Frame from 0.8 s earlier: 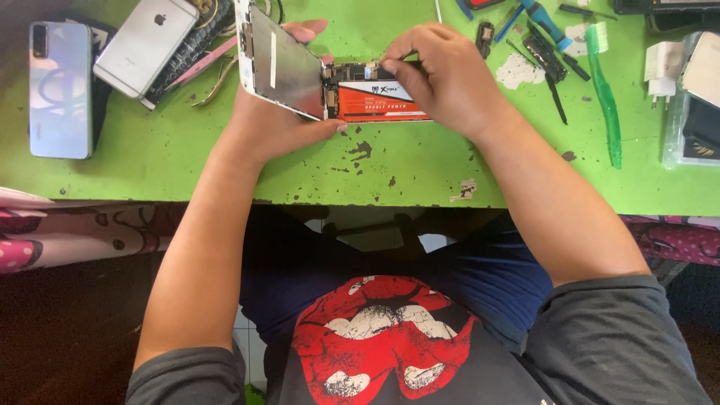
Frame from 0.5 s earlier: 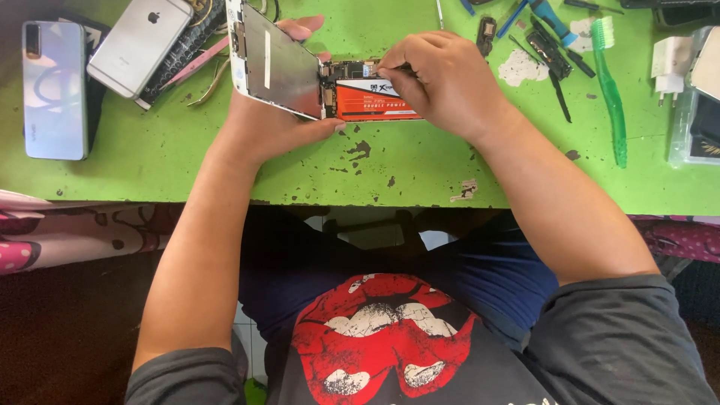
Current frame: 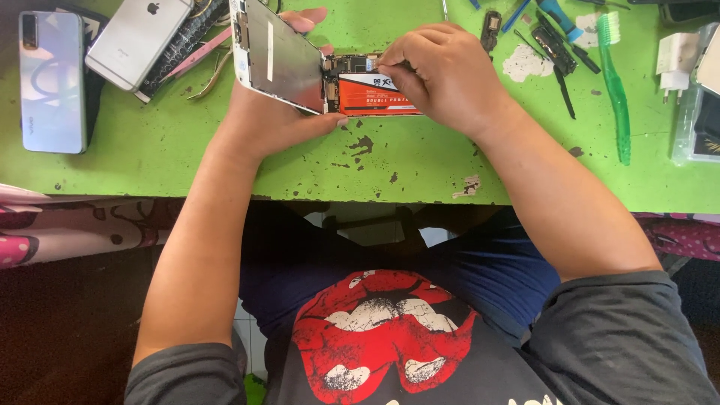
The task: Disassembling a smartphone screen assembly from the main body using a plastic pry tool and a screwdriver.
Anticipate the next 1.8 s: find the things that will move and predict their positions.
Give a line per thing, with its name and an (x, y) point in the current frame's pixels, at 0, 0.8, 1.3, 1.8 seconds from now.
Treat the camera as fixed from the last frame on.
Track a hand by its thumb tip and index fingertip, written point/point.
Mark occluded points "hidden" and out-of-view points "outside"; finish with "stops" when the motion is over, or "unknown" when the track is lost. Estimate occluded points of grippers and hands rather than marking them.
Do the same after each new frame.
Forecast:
right hand: (380, 66)/(387, 66) (386, 54)/(393, 53) (381, 53)/(388, 57) (389, 51)/(390, 49)

